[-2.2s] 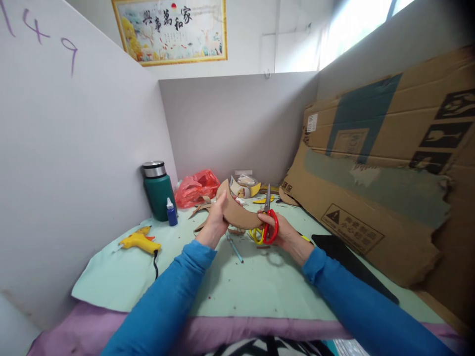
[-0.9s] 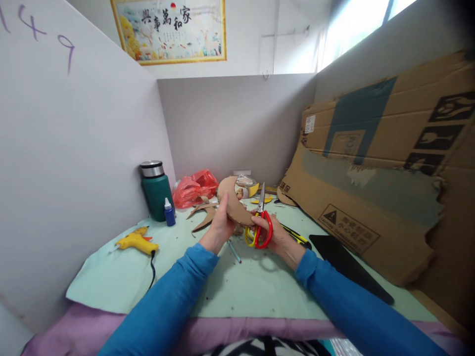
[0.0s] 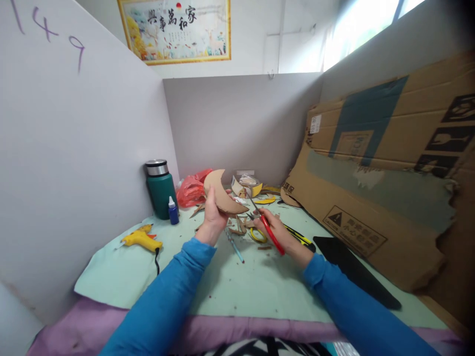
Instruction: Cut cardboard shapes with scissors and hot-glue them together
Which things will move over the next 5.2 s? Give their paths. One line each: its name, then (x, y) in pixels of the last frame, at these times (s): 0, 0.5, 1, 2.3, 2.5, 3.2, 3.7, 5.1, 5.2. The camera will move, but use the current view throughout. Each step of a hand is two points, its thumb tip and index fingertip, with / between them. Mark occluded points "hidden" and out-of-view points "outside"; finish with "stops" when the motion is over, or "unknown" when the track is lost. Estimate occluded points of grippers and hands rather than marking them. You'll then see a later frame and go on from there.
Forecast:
left hand: (213, 186)/(226, 187) (203, 183)/(217, 183) stops
right hand: (253, 221)/(253, 215) (254, 228)/(254, 217) stops

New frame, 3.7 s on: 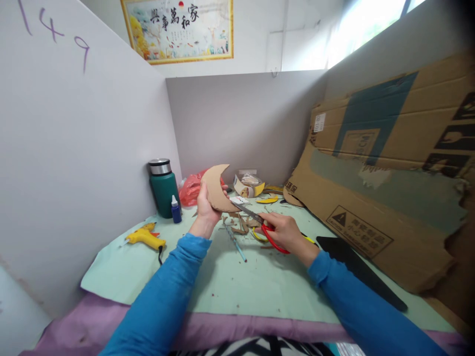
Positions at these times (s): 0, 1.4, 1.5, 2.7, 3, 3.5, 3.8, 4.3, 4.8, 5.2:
crescent-shaped cardboard cutout: (215, 191) (214, 191) (214, 191) (228, 192) (227, 192) (227, 193) (227, 193) (229, 193) (239, 192) (241, 193)
left hand: (205, 181)/(221, 181) (204, 181)/(221, 181) (204, 181)/(221, 181) (224, 185)/(233, 182) (224, 186)/(233, 182) (223, 187)/(231, 184) (223, 187)/(231, 183) (220, 185)/(231, 180) (239, 194)/(242, 186) (246, 204)/(246, 190)

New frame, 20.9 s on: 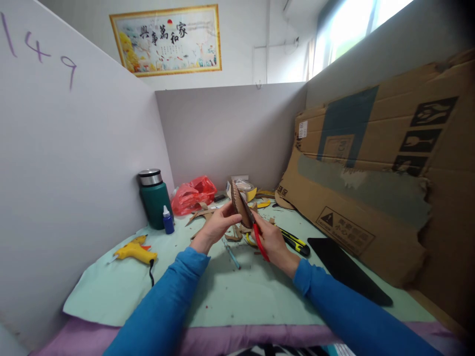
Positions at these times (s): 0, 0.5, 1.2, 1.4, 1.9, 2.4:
crescent-shaped cardboard cutout: (239, 204) (235, 201) (238, 203) (238, 203) (239, 204) (225, 200)
left hand: (242, 217)/(245, 201) (237, 211)/(240, 199) (241, 216)/(244, 201) (241, 217)/(244, 201) (242, 216)/(244, 201) (225, 199)/(226, 192)

